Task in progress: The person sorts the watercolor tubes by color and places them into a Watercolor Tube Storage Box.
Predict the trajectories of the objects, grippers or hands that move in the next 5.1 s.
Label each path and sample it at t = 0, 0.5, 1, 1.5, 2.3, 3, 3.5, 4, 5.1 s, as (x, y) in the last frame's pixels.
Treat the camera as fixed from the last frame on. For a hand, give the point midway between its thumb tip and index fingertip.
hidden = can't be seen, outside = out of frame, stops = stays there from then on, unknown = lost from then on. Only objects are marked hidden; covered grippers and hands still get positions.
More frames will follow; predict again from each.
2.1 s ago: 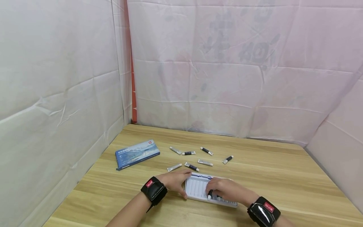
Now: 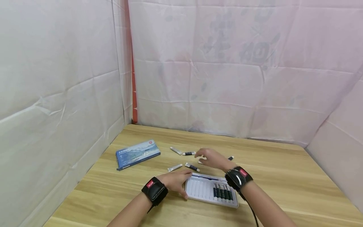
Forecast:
dark blue watercolor tube: (189, 153) (188, 154) (188, 155) (191, 153) (197, 167) (207, 184) (206, 189) (211, 193) (212, 193)
right hand: (202, 162) (193, 154) (193, 157) (194, 155) (201, 171) (212, 188) (211, 194) (215, 197) (217, 200)

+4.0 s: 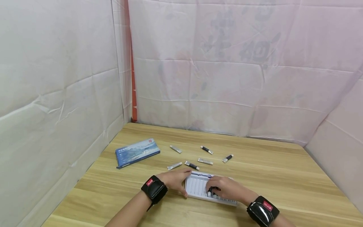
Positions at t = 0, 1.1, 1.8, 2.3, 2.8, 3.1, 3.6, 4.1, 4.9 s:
navy watercolor tube: (192, 165) (192, 165) (192, 165) (195, 165) (197, 163) (200, 163) (203, 170) (204, 178) (204, 185)
right hand: (215, 194) (217, 197) (201, 171) (200, 170) (203, 166) (205, 167) (208, 174) (208, 181) (209, 189)

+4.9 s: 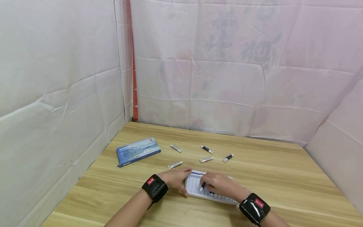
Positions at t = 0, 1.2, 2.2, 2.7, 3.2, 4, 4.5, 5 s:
dark blue watercolor tube: (229, 158) (229, 158) (231, 161) (229, 163) (228, 159) (214, 166) (206, 177) (201, 185)
right hand: (209, 188) (211, 195) (238, 163) (235, 162) (233, 162) (218, 170) (208, 182) (205, 191)

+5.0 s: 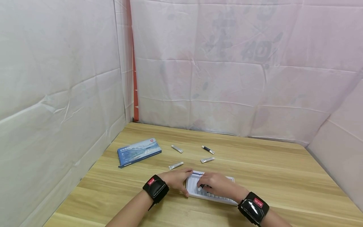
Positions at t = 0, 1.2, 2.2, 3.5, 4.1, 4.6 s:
dark purple watercolor tube: (208, 149) (208, 149) (208, 151) (205, 155) (201, 168) (201, 179)
right hand: (206, 191) (209, 194) (217, 153) (211, 159) (207, 171) (206, 182)

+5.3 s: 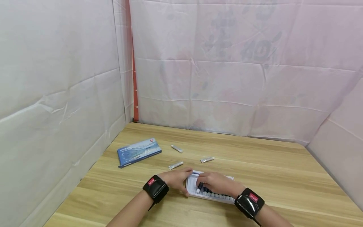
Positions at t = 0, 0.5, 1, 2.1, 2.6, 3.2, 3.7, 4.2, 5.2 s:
gray watercolor tube: (208, 160) (208, 160) (208, 160) (209, 158) (210, 158) (213, 159) (207, 161) (196, 172) (196, 183)
right hand: (206, 188) (207, 191) (206, 192) (217, 164) (218, 163) (217, 161) (211, 164) (200, 178) (200, 189)

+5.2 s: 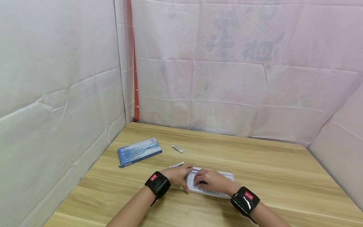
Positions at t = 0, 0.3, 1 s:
right hand: (201, 189) (201, 183) (180, 148)

